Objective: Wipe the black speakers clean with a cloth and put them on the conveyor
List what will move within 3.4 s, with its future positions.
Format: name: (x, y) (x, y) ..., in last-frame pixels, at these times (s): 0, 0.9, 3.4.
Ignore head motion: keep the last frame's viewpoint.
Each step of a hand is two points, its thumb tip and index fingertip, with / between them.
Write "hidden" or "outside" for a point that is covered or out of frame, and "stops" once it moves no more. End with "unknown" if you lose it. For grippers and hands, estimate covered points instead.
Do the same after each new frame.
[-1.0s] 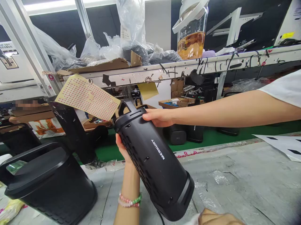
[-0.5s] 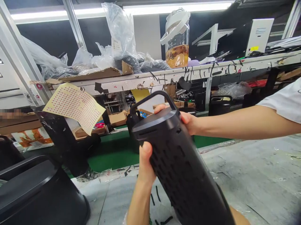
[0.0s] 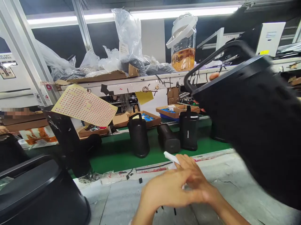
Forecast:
black speaker with handle: (139, 136) (141, 141) (145, 185)
white cloth: (172, 158) (172, 167) (145, 139)
left hand: (215, 197)/(205, 182) (138, 134)/(125, 131) (122, 142)/(139, 137)
right hand: (173, 165)/(174, 161) (175, 169)/(173, 163) (142, 158)/(133, 134)

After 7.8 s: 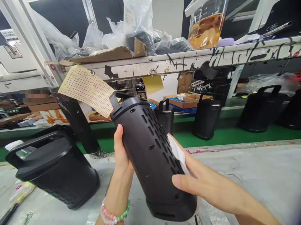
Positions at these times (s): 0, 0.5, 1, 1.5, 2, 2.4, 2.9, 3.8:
black speaker with handle: (151, 157) (161, 160) (163, 160) (168, 162) (172, 164) (174, 165) (183, 160) (174, 170)
white cloth: (178, 153) (188, 142) (191, 137) (203, 134) (184, 126) (223, 135) (199, 128) (184, 126)
left hand: (122, 124)/(138, 122) (145, 126)/(143, 124) (153, 129)/(146, 125) (174, 141)/(150, 122) unknown
right hand: (171, 175)/(166, 134) (185, 130)/(183, 120) (198, 121)/(195, 119) (215, 115)/(205, 113) (181, 150)/(171, 147) (225, 114)/(225, 127) (201, 123)/(195, 117) (188, 129)/(179, 122)

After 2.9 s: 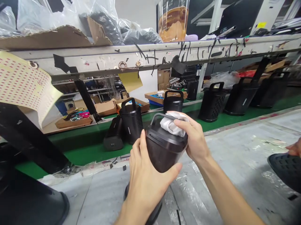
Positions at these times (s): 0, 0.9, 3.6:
black speaker with handle: (160, 161) (152, 173) (151, 168)
white cloth: (173, 124) (159, 124) (174, 153)
left hand: (174, 162)/(142, 130) (150, 141)/(149, 131) (133, 141)/(140, 134)
right hand: (174, 119)/(169, 113) (163, 127)/(154, 121) (180, 130)/(171, 125)

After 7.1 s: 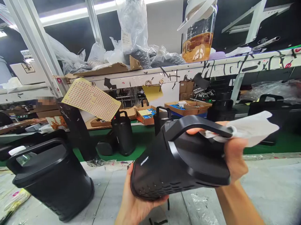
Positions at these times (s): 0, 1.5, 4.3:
black speaker with handle: (179, 159) (155, 160) (149, 213)
white cloth: (247, 129) (180, 146) (156, 172)
left hand: (136, 164)/(153, 170) (141, 172)/(154, 176) outside/(127, 187)
right hand: (240, 136)/(201, 132) (182, 133)/(175, 121) (157, 164)/(169, 181)

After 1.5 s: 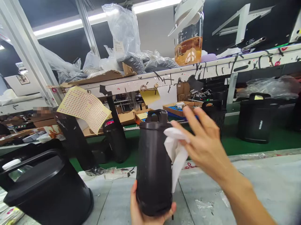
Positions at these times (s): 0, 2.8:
black speaker with handle: (154, 166) outside
white cloth: (177, 150) (153, 181)
left hand: (141, 179)/(154, 182) outside/(125, 199)
right hand: (179, 136)/(171, 124) (154, 172)/(167, 190)

